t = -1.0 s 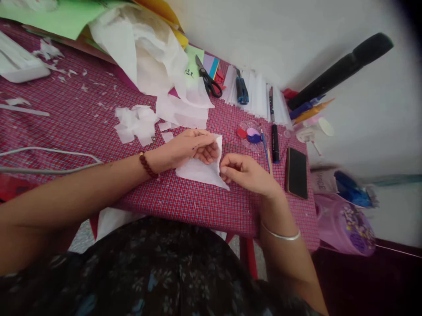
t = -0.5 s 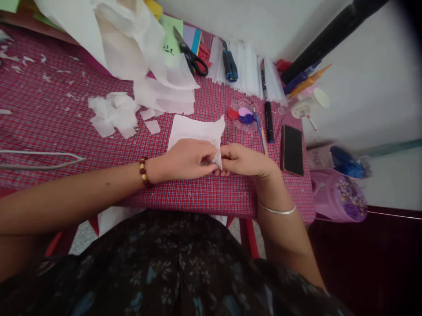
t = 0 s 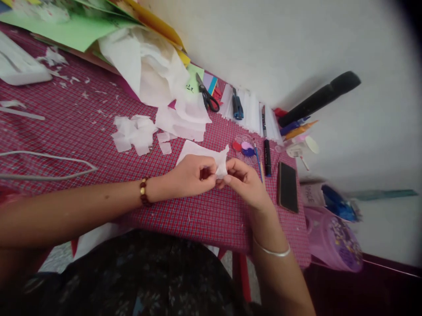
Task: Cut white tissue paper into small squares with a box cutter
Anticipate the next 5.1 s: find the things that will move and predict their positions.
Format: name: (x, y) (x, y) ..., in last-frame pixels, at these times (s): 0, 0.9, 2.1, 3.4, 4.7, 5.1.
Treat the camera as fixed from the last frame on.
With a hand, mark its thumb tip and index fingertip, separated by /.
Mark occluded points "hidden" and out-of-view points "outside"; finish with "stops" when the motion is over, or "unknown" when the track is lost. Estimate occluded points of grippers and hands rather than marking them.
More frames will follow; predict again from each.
white tissue paper sheet: (204, 153) (210, 155) (207, 156) (208, 177) (201, 181) (198, 185)
left hand: (211, 176)/(208, 182) (212, 171)/(206, 178) (217, 175)/(212, 180) (214, 171)/(211, 173) (212, 173)/(209, 177) (213, 174)/(212, 178)
right hand: (221, 179)/(223, 177) (230, 164)/(231, 169) (218, 173)/(220, 168) (218, 167)/(219, 172) (222, 166)/(224, 164) (217, 168)/(219, 174)

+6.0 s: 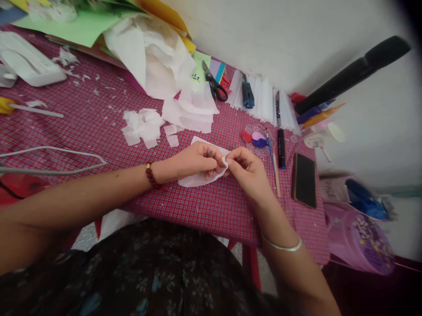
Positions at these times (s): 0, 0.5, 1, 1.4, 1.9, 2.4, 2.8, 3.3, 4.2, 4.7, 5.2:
white tissue paper sheet: (200, 177) (199, 177) (202, 177) (205, 178) (209, 183) (208, 170) (211, 177) (210, 176) (212, 180) (210, 180) (209, 182)
left hand: (219, 168)/(221, 170) (215, 166)/(217, 169) (218, 165)/(216, 169) (216, 165)/(221, 167) (221, 173)/(215, 170) (226, 156)/(219, 158) (229, 163)/(222, 161) (225, 160)/(218, 159) (226, 164)/(220, 171) (219, 168)/(218, 170) (222, 167)/(217, 172)
right hand: (223, 159)/(228, 164) (221, 162)/(224, 166) (221, 163)/(225, 165) (227, 159)/(226, 176) (222, 165)/(222, 174) (234, 152)/(233, 161) (230, 157)/(233, 161) (226, 162)/(230, 163) (223, 162)/(228, 164) (224, 162)/(222, 158) (219, 165)/(226, 168)

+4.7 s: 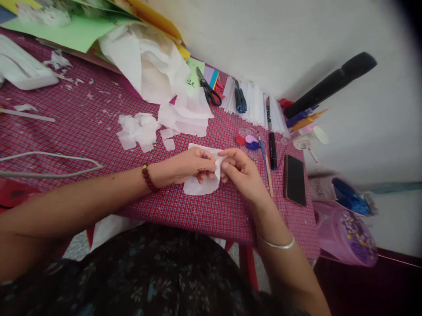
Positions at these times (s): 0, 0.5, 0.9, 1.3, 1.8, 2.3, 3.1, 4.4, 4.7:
white tissue paper sheet: (206, 183) (206, 185) (207, 184) (207, 183) (207, 185) (208, 182) (205, 179) (200, 157) (203, 178)
left hand: (215, 171)/(214, 173) (218, 170)/(214, 175) (216, 171)/(217, 173) (218, 168)/(218, 171) (212, 179)/(216, 179) (221, 173)/(215, 174) (226, 165)/(222, 160) (199, 119)/(194, 130) (218, 155)/(214, 158)
right hand: (219, 165)/(218, 161) (215, 168)/(222, 170) (219, 166)/(223, 168) (220, 166)/(226, 168) (221, 166)/(223, 169) (221, 167)/(223, 171) (222, 167)/(224, 166) (240, 148)/(240, 149) (209, 158)/(212, 159)

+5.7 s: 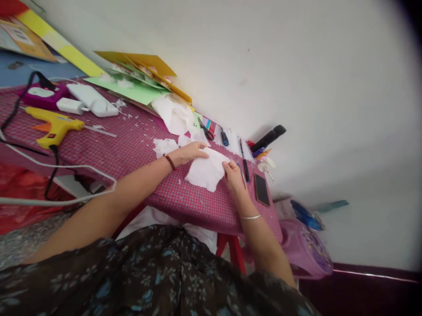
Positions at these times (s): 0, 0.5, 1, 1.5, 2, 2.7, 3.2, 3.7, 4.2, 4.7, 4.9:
white tissue paper sheet: (208, 169) (197, 158) (204, 160) (208, 155) (210, 155) (219, 155) (218, 156) (217, 155) (213, 159) stops
left hand: (210, 160)/(210, 155) (201, 143)/(199, 139) (205, 143)/(201, 141) (208, 133)/(205, 141) (209, 140)/(203, 138) (216, 160)/(215, 163) (212, 161)/(212, 163) (213, 164)/(215, 165) (214, 162)/(213, 161) (214, 164)/(210, 165) (213, 165)/(210, 165)
right hand: (222, 162)/(221, 165) (213, 153)/(214, 157) (223, 155)/(221, 155) (230, 153)/(226, 158) (231, 153)/(228, 156) (225, 152)/(218, 158) (218, 154)/(218, 159) (220, 153)/(219, 161) (216, 158)/(216, 161) (213, 159)/(215, 163) (212, 159)/(214, 163)

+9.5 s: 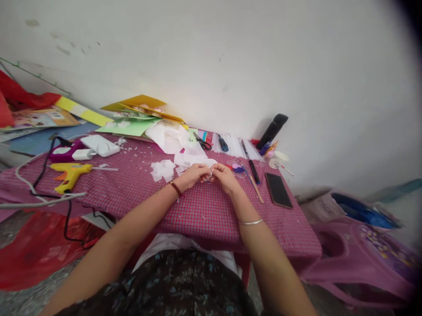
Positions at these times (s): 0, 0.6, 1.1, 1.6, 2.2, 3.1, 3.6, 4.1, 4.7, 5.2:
right hand: (208, 171)/(211, 173) (208, 171)/(213, 172) (215, 169)/(218, 166) (214, 171)/(213, 166) (213, 164)/(216, 167) (212, 169)/(215, 171) stops

